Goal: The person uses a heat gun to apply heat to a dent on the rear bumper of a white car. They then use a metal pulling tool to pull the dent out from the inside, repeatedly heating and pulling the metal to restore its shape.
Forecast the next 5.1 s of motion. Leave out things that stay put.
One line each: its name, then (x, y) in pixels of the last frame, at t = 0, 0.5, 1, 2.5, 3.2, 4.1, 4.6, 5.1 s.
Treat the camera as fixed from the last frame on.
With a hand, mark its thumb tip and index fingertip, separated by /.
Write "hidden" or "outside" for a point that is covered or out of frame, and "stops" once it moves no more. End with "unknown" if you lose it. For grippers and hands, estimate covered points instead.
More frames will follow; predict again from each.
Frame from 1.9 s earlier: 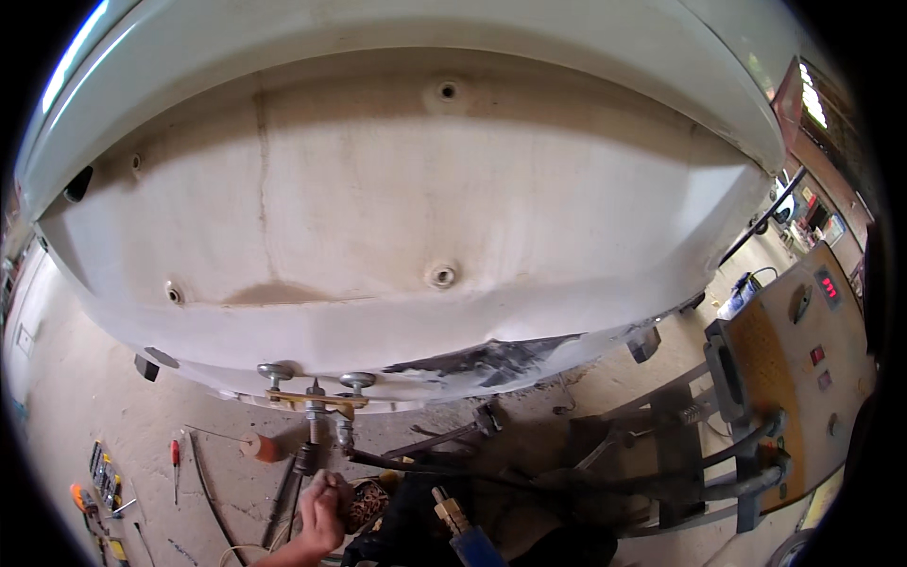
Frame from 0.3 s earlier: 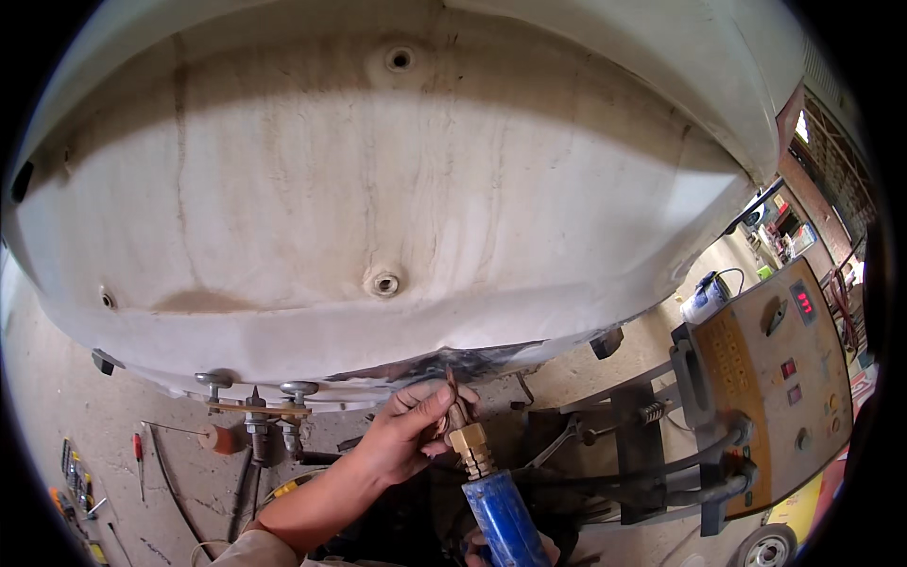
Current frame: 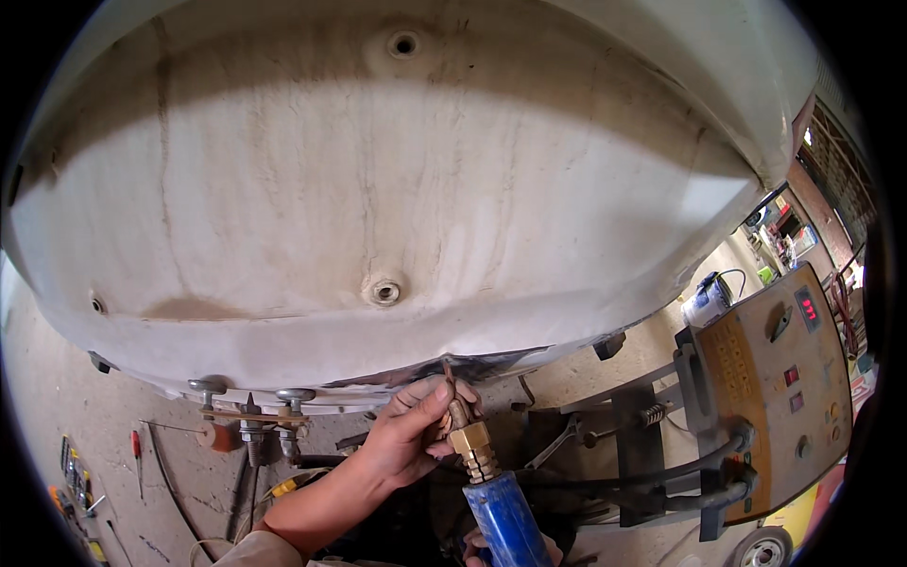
blue spot welding gun with brass tip: (493, 499) (495, 500) (495, 496) (498, 508) (511, 547) (488, 528) (481, 501) (478, 502)
copper pulling ring: hidden hidden hidden hidden (455, 457) (449, 448) (446, 390) (443, 391)
left hand: (440, 384)/(465, 402) (440, 383)/(469, 399) (439, 382)/(465, 401) (438, 393)/(472, 405) (442, 458)/(455, 455) (447, 451)/(458, 437) (436, 391)/(449, 398) (432, 388)/(446, 396)
right hand: (484, 546)/(486, 524) (492, 546)/(461, 536) (504, 543)/(480, 530) (519, 538)/(477, 537) (509, 566)/outside (482, 563)/outside (458, 555)/(466, 540) (457, 553)/(468, 537)

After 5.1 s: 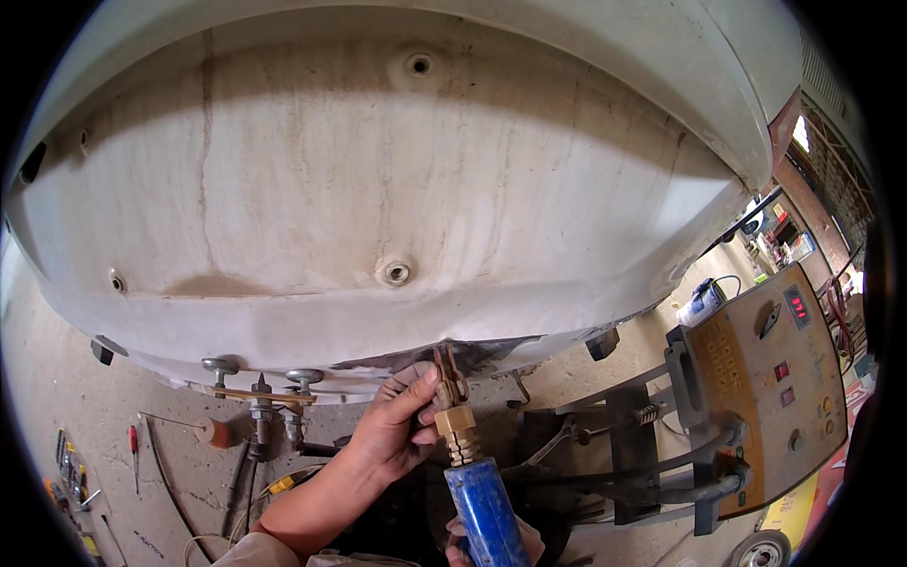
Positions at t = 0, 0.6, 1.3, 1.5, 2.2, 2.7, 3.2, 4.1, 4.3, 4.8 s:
blue spot welding gun with brass tip: (475, 486) (474, 484) (473, 482) (473, 507) (515, 529) (498, 522) (489, 495) (491, 478) stops
copper pulling ring: hidden hidden hidden hidden (473, 436) (465, 432) (462, 390) (462, 367) stops
left hand: (433, 374)/(445, 382) (431, 374)/(450, 376) (427, 372)/(449, 374) (428, 403)/(453, 392) (467, 430)/(478, 434) (464, 432)/(470, 433) (457, 397)/(462, 396) (443, 382)/(464, 369) stops
right hand: (455, 538)/(465, 521) (461, 523)/(461, 514) (454, 532)/(462, 518) (485, 536)/(463, 530) (533, 547)/(502, 535) (520, 551)/(490, 539) (481, 545)/(485, 528) (480, 529)/(491, 514) stops

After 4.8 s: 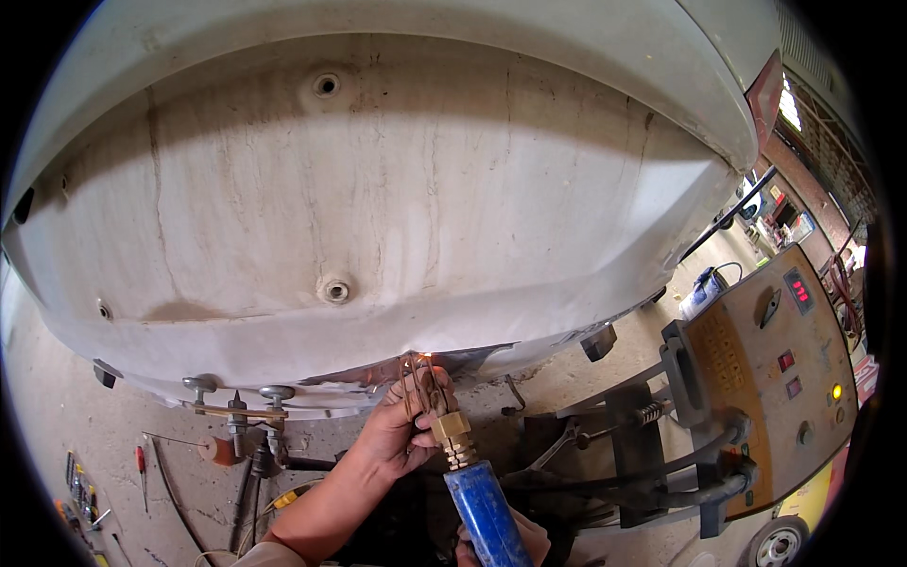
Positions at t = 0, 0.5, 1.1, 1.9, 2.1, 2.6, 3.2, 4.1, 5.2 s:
blue spot welding gun with brass tip: (473, 489) (484, 513) (510, 527) (500, 536) (498, 536) (484, 523) (490, 489) (496, 485) (496, 480)
copper pulling ring: hidden hidden hidden (455, 457) (451, 457) (448, 441) (447, 382) stops
left hand: (416, 390)/(436, 384) (426, 404)/(446, 411) (442, 439)/(455, 449) (441, 453)/(455, 451) (434, 452)/(442, 449) (444, 446)/(457, 435) (430, 391)/(451, 381) stops
right hand: (465, 542)/(472, 526) (475, 551)/(482, 536) (534, 562)/(485, 563) outside (521, 563)/(487, 565) (507, 548)/(461, 558) (487, 537)/(477, 526) (495, 527)/(472, 520) (517, 515)/(482, 516)

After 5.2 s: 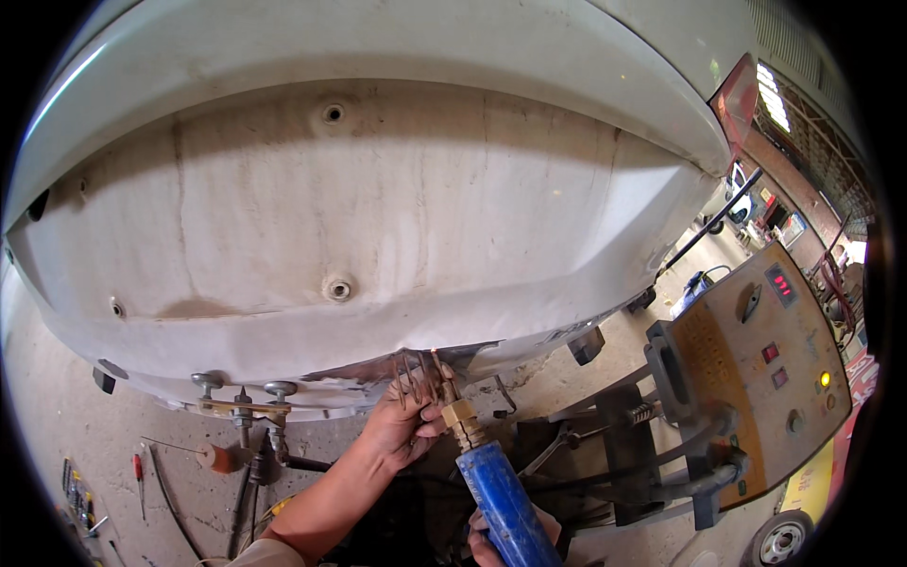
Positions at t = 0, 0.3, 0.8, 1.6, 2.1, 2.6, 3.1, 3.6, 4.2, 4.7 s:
blue spot welding gun with brass tip: (488, 475) (491, 475) (497, 503) (494, 540) (476, 547) (455, 523) (439, 493) (434, 490) (434, 487) (464, 525)
copper pulling ring: hidden hidden hidden (433, 466) (418, 474) (401, 443) (396, 386) (394, 382) (395, 382) (402, 378)
left hand: (427, 384)/(440, 374) (428, 381)/(444, 374) (420, 493)/(427, 492) (426, 472)/(446, 455) (404, 464)/(411, 464) (390, 436)/(399, 438) (389, 386)/(404, 385) (386, 383)/(404, 378) (384, 381)/(402, 378) (378, 491)/(384, 496)
right hand: (509, 507)/(475, 511) (516, 506)/(478, 513) (517, 539)/(480, 533) (516, 564)/outside outside (487, 550)/(444, 555) (432, 536)/(434, 516) (456, 511)/(428, 520) (453, 507)/(427, 518) (486, 559)/(449, 550)

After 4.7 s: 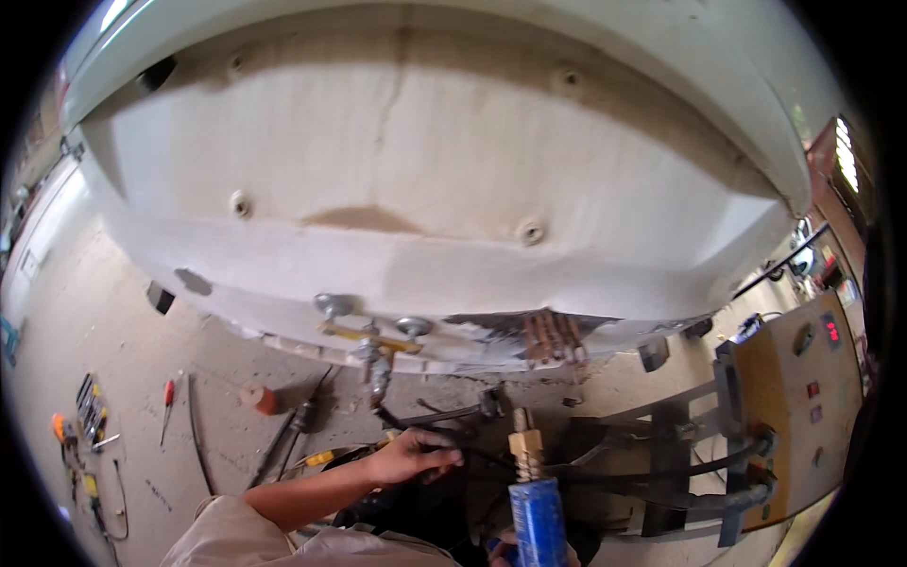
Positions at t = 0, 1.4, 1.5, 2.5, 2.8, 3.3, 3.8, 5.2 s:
blue spot welding gun with brass tip: (534, 498) (545, 559) (544, 558) (547, 565) (543, 566) (548, 562) (543, 555) (540, 545)
copper pulling ring: hidden hidden hidden hidden hidden hidden (430, 488) (494, 478)
left hand: (450, 454)/(451, 461) (357, 466)/(359, 461) (356, 466)/(358, 461) (343, 476)/(346, 468) (343, 475)/(348, 467) (345, 470)/(345, 465) (414, 496)/(417, 493) (494, 485)/(497, 490)
right hand: (548, 535)/(511, 522) outside outside outside outside outside outside outside/(506, 549)

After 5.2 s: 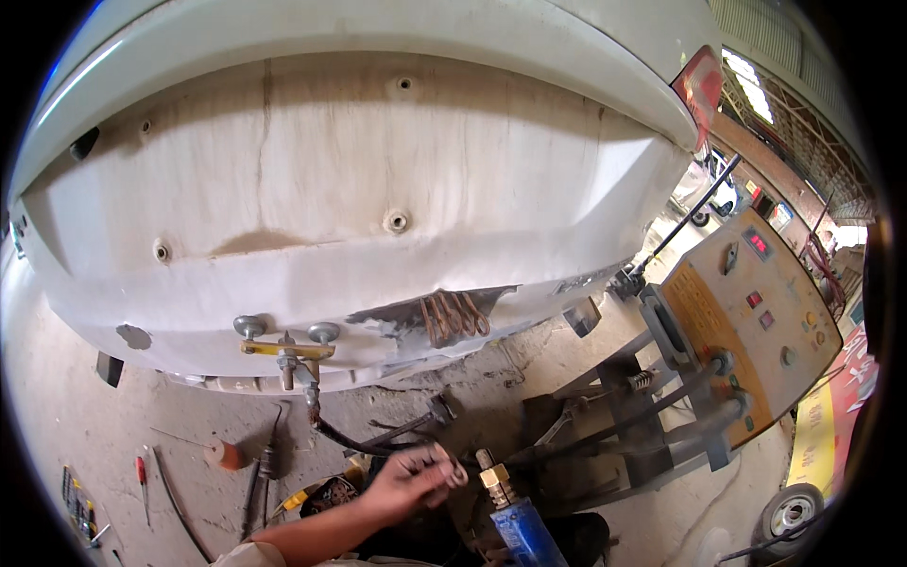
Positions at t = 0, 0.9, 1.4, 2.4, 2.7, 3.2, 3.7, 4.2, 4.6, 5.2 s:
blue spot welding gun with brass tip: (517, 519) (490, 519) (478, 483) (467, 434) (468, 435) (465, 433) (469, 450) (482, 491) (476, 494) (466, 477)
copper pulling ring: (451, 468) (435, 433) (424, 399) (424, 328) stops
copper pulling ring: hidden hidden (393, 403) (390, 347) (391, 346) (389, 345) (401, 382) (412, 413) (419, 416) (420, 410)
left hand: (449, 472)/(454, 477) (434, 440)/(438, 430) (418, 400)/(425, 394) (414, 328)/(424, 339) (414, 329)/(424, 338) (412, 328)/(422, 334) (418, 372)/(440, 377) (399, 380)/(446, 400) (405, 393)/(441, 409) (418, 383)/(451, 397)
right hand: (478, 560)/(486, 531) (466, 554)/(474, 519) (457, 552)/(465, 511) (497, 460)/(424, 475) (490, 474)/(429, 485) (485, 473)/(431, 488) (483, 481)/(432, 498) (514, 544)/(475, 538) (475, 553)/(457, 528) (458, 554)/(456, 523)

